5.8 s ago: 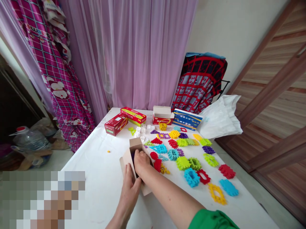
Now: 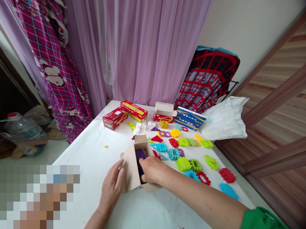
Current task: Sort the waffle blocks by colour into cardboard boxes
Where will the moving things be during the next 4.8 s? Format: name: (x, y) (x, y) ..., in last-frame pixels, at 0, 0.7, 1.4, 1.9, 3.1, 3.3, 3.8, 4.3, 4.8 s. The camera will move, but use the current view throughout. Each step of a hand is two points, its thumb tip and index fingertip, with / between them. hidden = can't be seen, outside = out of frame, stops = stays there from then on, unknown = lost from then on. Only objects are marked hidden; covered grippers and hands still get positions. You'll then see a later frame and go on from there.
purple square frame waffle piece: (162, 134) (162, 134) (162, 134) (162, 134) (157, 134) (142, 152) stops
right hand: (143, 179)/(142, 166) (144, 178)/(143, 165) (138, 159)/(141, 147) (141, 160)/(139, 152) (159, 141)/(156, 133) (147, 157)/(146, 150) (144, 155)/(146, 150) (169, 137)/(165, 134) (162, 140)/(160, 132)

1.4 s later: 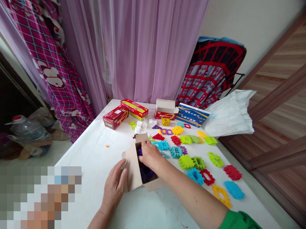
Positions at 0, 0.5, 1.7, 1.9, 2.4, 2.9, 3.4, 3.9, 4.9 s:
purple square frame waffle piece: (163, 131) (163, 131) (158, 133) (143, 151) stops
purple square frame waffle piece: (169, 132) (169, 132) (169, 132) (169, 132) (169, 132) (168, 131) (164, 132) (145, 166) (148, 171)
right hand: (139, 158)/(142, 146) (143, 159)/(140, 151) (160, 139)/(157, 131) (148, 156)/(147, 149) (146, 154)/(147, 149) (170, 135)/(166, 132) (163, 138)/(161, 130) (148, 177)/(147, 166) (188, 151)/(186, 145)

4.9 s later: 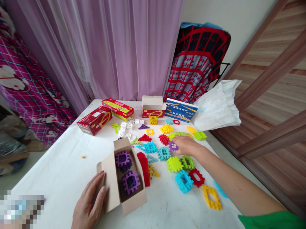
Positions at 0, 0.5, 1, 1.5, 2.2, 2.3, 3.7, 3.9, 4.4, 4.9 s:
white and red cardboard box: (124, 177) (105, 199) (105, 183) (115, 165) (96, 187) (93, 194) outside hidden hidden hidden
smartphone: (20, 213) (20, 213) (20, 213) (20, 213) (20, 213) (20, 213) (20, 213) outside (14, 222) (71, 210)
purple grid waffle piece: (174, 146) (130, 180) (130, 183) stops
dark purple triangle waffle piece: (143, 127) (143, 127) (143, 127) (142, 128) (123, 153) (121, 156) hidden hidden hidden hidden
left hand: (104, 188)/(105, 174) (104, 188)/(105, 174) (104, 189)/(105, 174) (102, 192)/(104, 175) (101, 190)/(102, 175) (100, 190)/(102, 175) (90, 199)/(91, 182) outside/(16, 217) outside outside/(59, 220)
right hand: (177, 152)/(174, 145) (136, 187)/(134, 175) (146, 131)/(145, 130) (145, 130)/(141, 127) (124, 158)/(127, 153) (123, 161)/(126, 156) (124, 162)/(122, 156) (134, 165)/(131, 160) (142, 210)/(137, 202) (147, 227)/(138, 218)

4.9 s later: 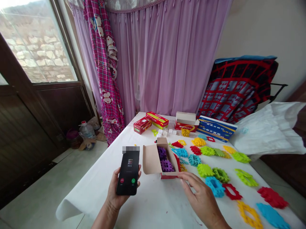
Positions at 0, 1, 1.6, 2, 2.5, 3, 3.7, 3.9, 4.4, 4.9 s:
smartphone: (129, 171) (135, 176) (142, 180) (143, 180) (144, 178) (144, 178) (114, 160) (113, 173) (105, 165) (105, 168)
left hand: (123, 166)/(135, 162) (129, 169)/(143, 167) (135, 174)/(147, 174) (137, 175)/(148, 178) (137, 171)/(151, 170) (137, 172)/(151, 172) (115, 163)/(116, 160) (109, 166)/(116, 163) (111, 165)/(107, 159) (140, 177)/(136, 169)
right hand: (182, 180)/(176, 177) (142, 205)/(140, 186) (151, 171)/(151, 156) (145, 192)/(146, 178) (162, 205)/(157, 206) (156, 205)/(152, 192) (174, 208)/(168, 206) (176, 205)/(171, 203) (179, 208)/(174, 205) (181, 168)/(179, 161)

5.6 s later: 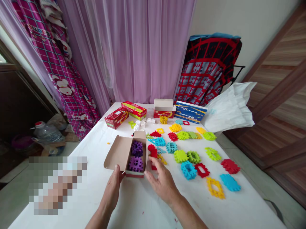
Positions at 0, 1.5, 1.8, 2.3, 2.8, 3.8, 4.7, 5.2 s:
left hand: (121, 166)/(128, 165) (129, 167)/(130, 164) (129, 168)/(129, 163) (130, 168)/(130, 163) (129, 168)/(130, 163) (129, 168)/(130, 164) (129, 168)/(130, 163) (129, 167)/(129, 159)
right hand: (147, 172)/(148, 158) (137, 147)/(134, 147) (139, 149)/(134, 149) (140, 149)/(134, 149) (138, 147)/(134, 148) (143, 146)/(137, 145) (149, 134)/(148, 131) (141, 144)/(140, 140)

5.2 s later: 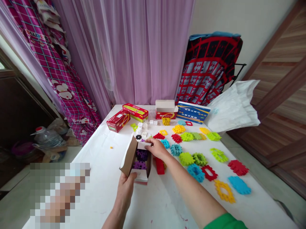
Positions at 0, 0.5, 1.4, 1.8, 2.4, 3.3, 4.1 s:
white and red cardboard box: (139, 162) (142, 160) (140, 158) (141, 158) (142, 160) (136, 164) (113, 113)
left hand: (134, 172)/(134, 163) (135, 174)/(140, 160) (142, 173)/(142, 158) (142, 173)/(143, 159) (148, 176)/(149, 161) (137, 178)/(121, 162) (112, 119)/(99, 110)
right hand: (145, 147)/(144, 143) (150, 142)/(146, 141) (145, 143)/(141, 140) (145, 141)/(141, 139) (148, 145)/(143, 141) (149, 149)/(146, 145) (169, 165)/(165, 157)

